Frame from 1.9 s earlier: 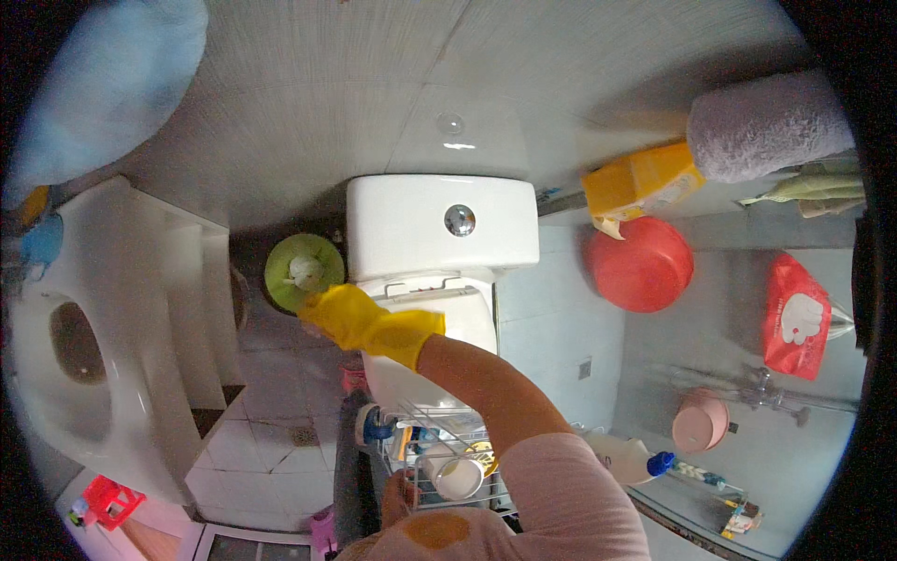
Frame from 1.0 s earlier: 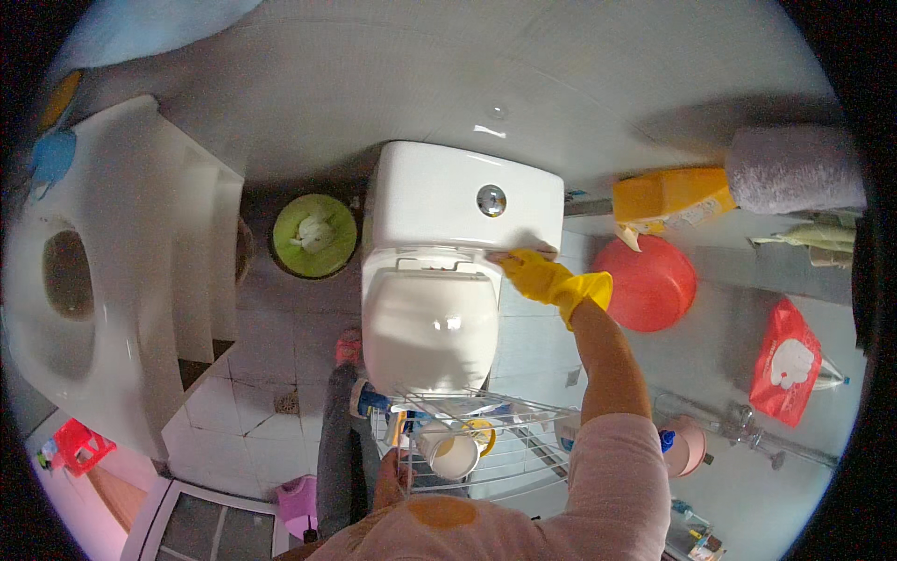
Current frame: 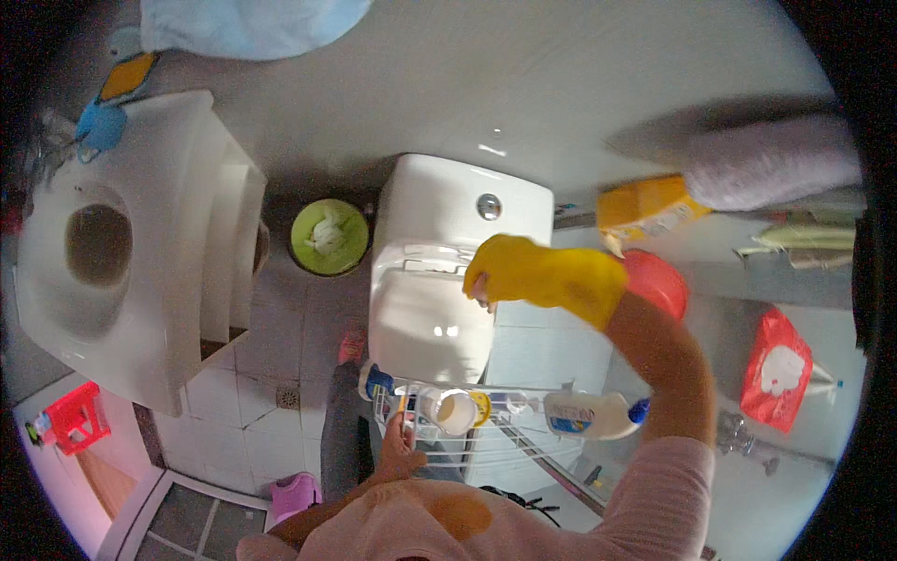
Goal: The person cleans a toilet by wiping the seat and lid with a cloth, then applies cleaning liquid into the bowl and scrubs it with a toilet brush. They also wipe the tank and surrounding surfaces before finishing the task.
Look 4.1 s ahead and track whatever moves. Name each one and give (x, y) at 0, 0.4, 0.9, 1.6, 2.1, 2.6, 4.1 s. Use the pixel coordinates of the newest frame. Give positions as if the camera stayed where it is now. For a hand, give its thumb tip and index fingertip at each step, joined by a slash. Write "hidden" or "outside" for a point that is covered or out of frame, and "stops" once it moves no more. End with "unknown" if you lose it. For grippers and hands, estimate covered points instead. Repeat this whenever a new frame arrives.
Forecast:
pale pink cleaning cloth: (479, 289) (640, 535) (564, 471) (653, 480) (770, 382) (712, 282) (666, 245)
white wire rack with toiletries: (469, 425) (461, 400) (456, 399) (523, 398) (646, 259) (571, 167) (528, 153)
white cleaner bottle with blue cap: (591, 415) (566, 396) (566, 396) (691, 376) (853, 284) (749, 168) (660, 171)
left hand: (429, 448)/(409, 417) (390, 417)/(385, 393) (382, 416)/(384, 387) (415, 462)/(414, 418) (605, 109)/(586, 176) (459, 77)/(463, 77) (449, 79)/(432, 90)
right hand: (487, 296)/(483, 291) (630, 544)/(623, 518) (568, 454)/(549, 455) (663, 490)/(629, 457) (773, 379)/(800, 339) (728, 256)/(713, 257) (676, 225)/(654, 191)

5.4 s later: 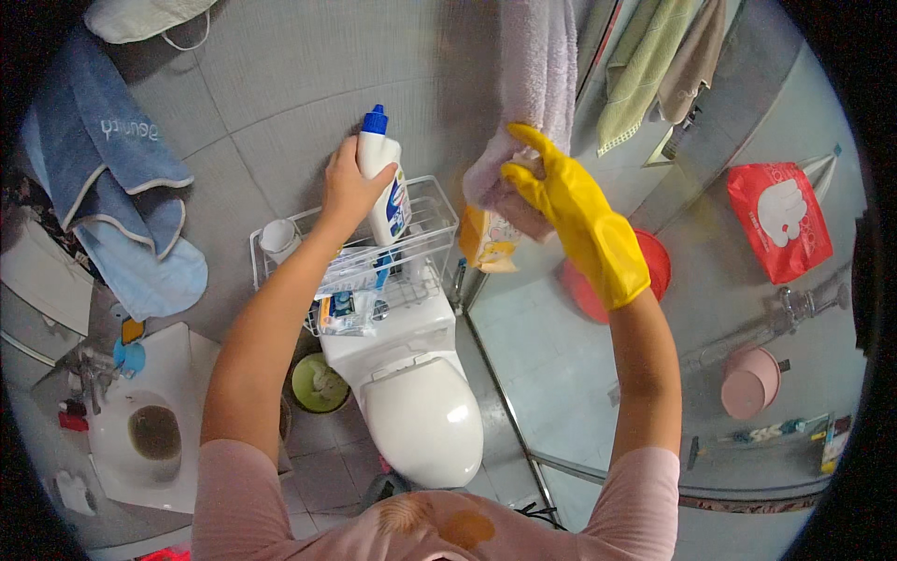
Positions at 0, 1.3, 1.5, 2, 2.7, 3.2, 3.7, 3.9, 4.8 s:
pale pink cleaning cloth: (523, 203) (529, 407) (503, 403) (463, 303) (465, 335) (448, 314) (436, 275) (438, 317) (461, 339)
white cleaner bottle with blue cap: (383, 180) (348, 196) (348, 196) (348, 196) hidden hidden hidden hidden hidden
lavender towel: (530, 98) (472, 135) (472, 135) (472, 135) hidden hidden hidden hidden hidden
left hand: (392, 167)/(361, 138) (352, 212)/(306, 179) (373, 350)/(370, 344) (399, 478)/(397, 474) (393, 472)/(392, 470) (390, 479)/(388, 476) stops
right hand: (519, 173)/(517, 137) (549, 383)/(521, 384) (528, 387)/(511, 384) (456, 314)/(462, 302) (465, 336)/(466, 332) (450, 327)/(451, 310) (442, 283)/(437, 274) (440, 319)/(438, 317) (458, 338)/(457, 333)

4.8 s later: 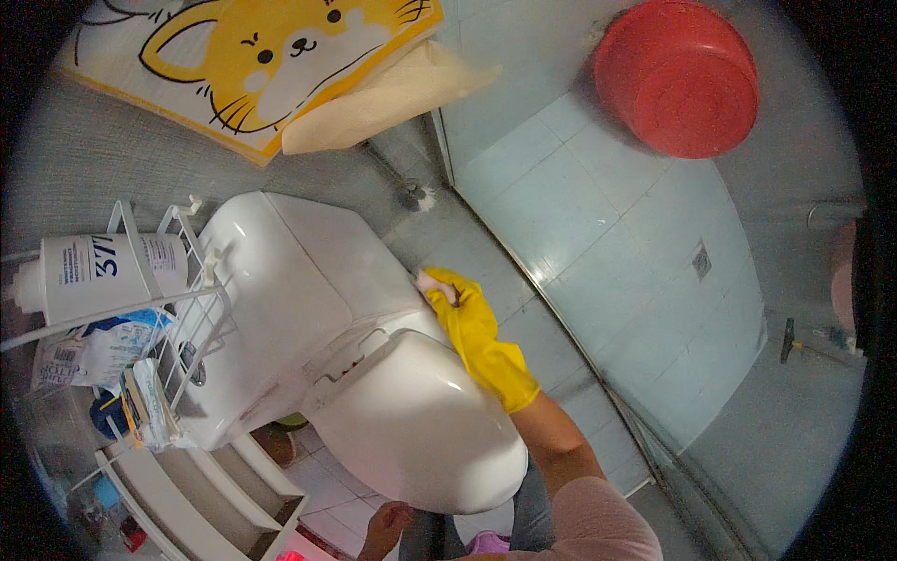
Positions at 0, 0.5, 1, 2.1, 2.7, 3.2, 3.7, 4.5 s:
pale pink cleaning cloth: (435, 286) (368, 291) (408, 271) (458, 325) (480, 368) (466, 392) (423, 318) (365, 383)
left hand: (402, 515)/(401, 508) (412, 518)/(412, 511) (409, 515)/(411, 508) (416, 508)/(415, 501) (472, 418)/(450, 388) (450, 397)/(449, 367) (437, 435)/(436, 420) (408, 512)/(410, 507)
right hand: (428, 289)/(425, 275) (393, 328)/(376, 305) (424, 258)/(422, 246) (465, 334)/(460, 321) (501, 385)/(491, 359) (471, 420)/(472, 352) (436, 346)/(423, 331) (353, 404)/(351, 388)

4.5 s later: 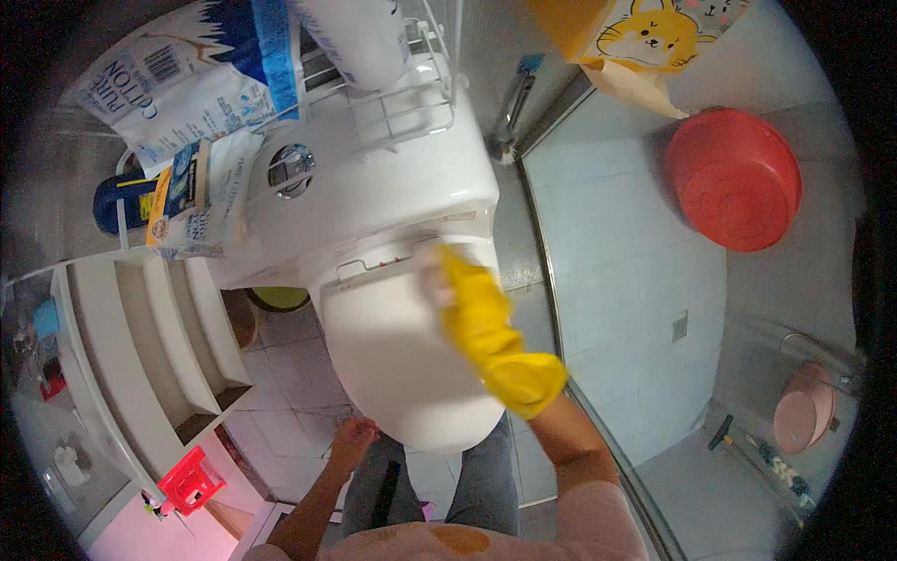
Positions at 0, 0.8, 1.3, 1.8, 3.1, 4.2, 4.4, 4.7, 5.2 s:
pale pink cleaning cloth: (433, 273) (568, 316) (422, 295) (528, 409) (378, 251) (457, 234) (465, 239) (537, 263) (343, 193)
left hand: (376, 427)/(378, 424) (364, 455)/(367, 450) (363, 453)/(366, 447) (376, 456)/(379, 452) (332, 452)/(335, 446) (311, 451)/(314, 444) (316, 447)/(319, 440) (314, 449)/(317, 442) (310, 444)/(313, 437)
right hand: (413, 289)/(413, 274) (574, 300)/(559, 303) (435, 313)/(441, 276) (540, 389)/(533, 393) (379, 249)/(394, 248) (463, 237)/(459, 230) (473, 240)/(471, 234) (537, 261)/(537, 253) (379, 214)/(388, 188)

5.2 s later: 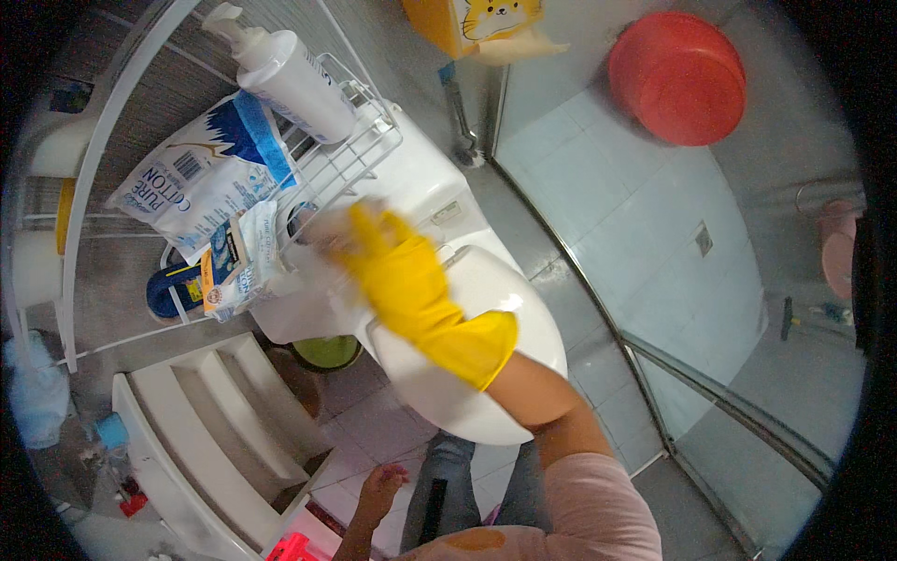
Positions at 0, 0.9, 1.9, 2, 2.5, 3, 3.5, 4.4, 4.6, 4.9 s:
pale pink cleaning cloth: (334, 236) (606, 440) (667, 471) (664, 472) (654, 469) (662, 477) (642, 482) (508, 335) (536, 409) (478, 450)
white toilet lid: (469, 351) (470, 345) (384, 297) (365, 288) (365, 271) stops
white toilet seat: hidden hidden (491, 422) (491, 422) (477, 366) (478, 432) (364, 308) (379, 300) stops
left hand: (396, 476)/(398, 470) (474, 433)/(472, 434) (278, 402)/(299, 390) (258, 389)/(279, 376) (517, 434)/(504, 405) (466, 494)/(463, 477) (249, 337)/(203, 340) (436, 509)/(433, 507) (461, 524)/(458, 523) (475, 529)/(473, 526)
right hand: (365, 239)/(363, 219) (620, 416)/(606, 405) (671, 425)/(661, 426) (672, 425)/(661, 429) (661, 426)/(655, 435) (667, 429)/(662, 443) (643, 431)/(638, 443) (526, 326)/(500, 318) (542, 408)/(527, 395) (492, 443)/(485, 428)

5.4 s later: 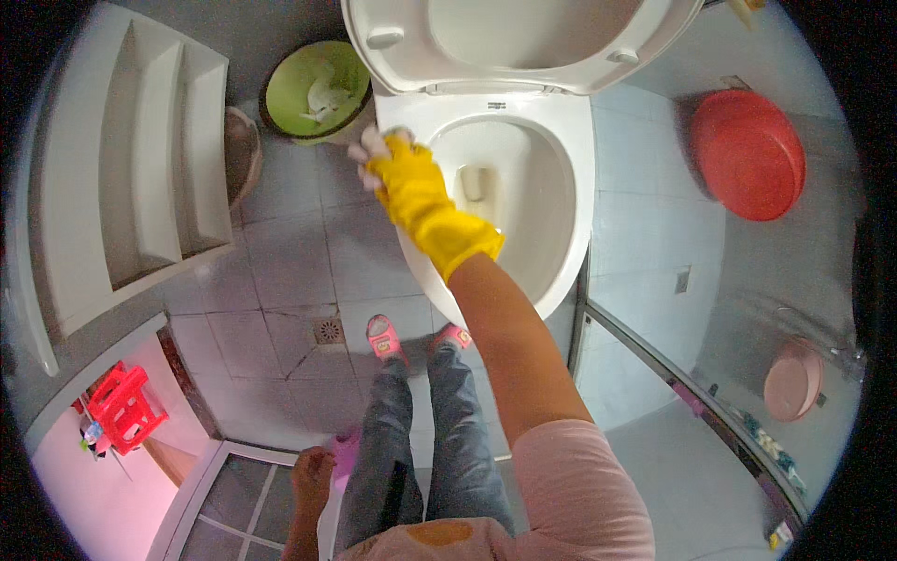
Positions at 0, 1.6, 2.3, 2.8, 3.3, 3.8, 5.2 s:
pale pink cleaning cloth: (373, 156) (280, 411) (91, 392) (51, 230) (42, 225) stops
left hand: (329, 458)/(328, 453) outside/(260, 546) (69, 471)/(57, 436) (21, 277)/(19, 263) (33, 289)/(32, 279) (115, 413)/(109, 392) unknown
right hand: (373, 188)/(371, 166) outside/(213, 511) unknown

